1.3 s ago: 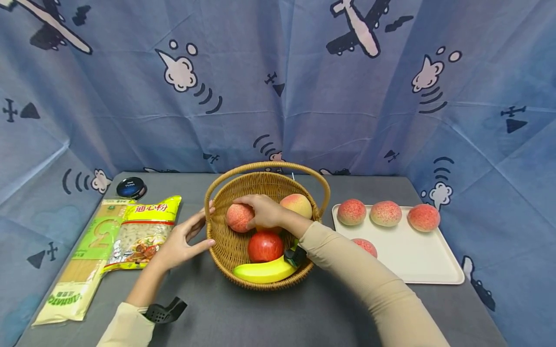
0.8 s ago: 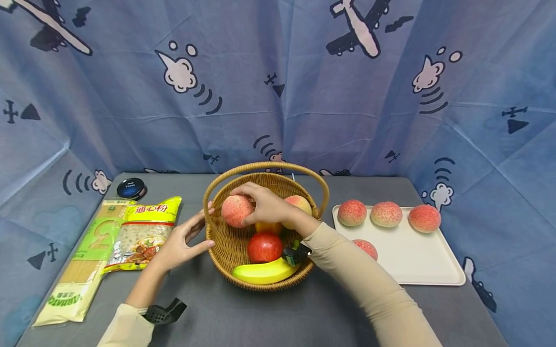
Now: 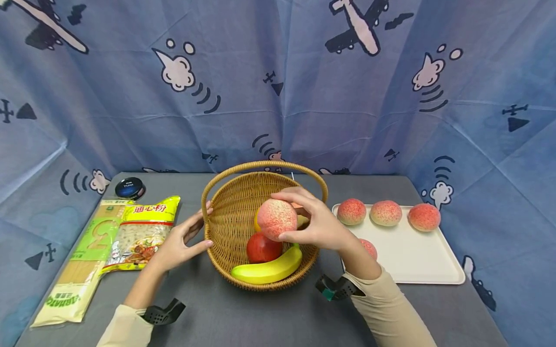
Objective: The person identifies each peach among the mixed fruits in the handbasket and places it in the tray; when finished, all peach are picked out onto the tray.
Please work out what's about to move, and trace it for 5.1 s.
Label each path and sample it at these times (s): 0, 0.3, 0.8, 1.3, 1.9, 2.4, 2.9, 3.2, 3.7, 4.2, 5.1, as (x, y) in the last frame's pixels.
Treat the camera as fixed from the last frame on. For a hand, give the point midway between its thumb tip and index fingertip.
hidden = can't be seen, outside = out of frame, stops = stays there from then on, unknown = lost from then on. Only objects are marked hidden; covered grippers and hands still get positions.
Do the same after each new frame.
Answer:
pink speckled peach: (277, 220) (326, 231) (389, 241) (399, 253) stops
right hand: (285, 217) (337, 227) (399, 236) (407, 244) (410, 244) (415, 237) (382, 232) (343, 229) (301, 213) (292, 204) (295, 210)

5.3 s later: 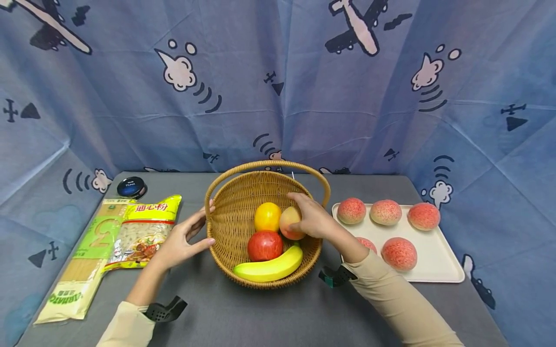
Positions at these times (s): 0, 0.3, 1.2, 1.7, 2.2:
right hand: (296, 210) (295, 215) (294, 229) (293, 222) unknown

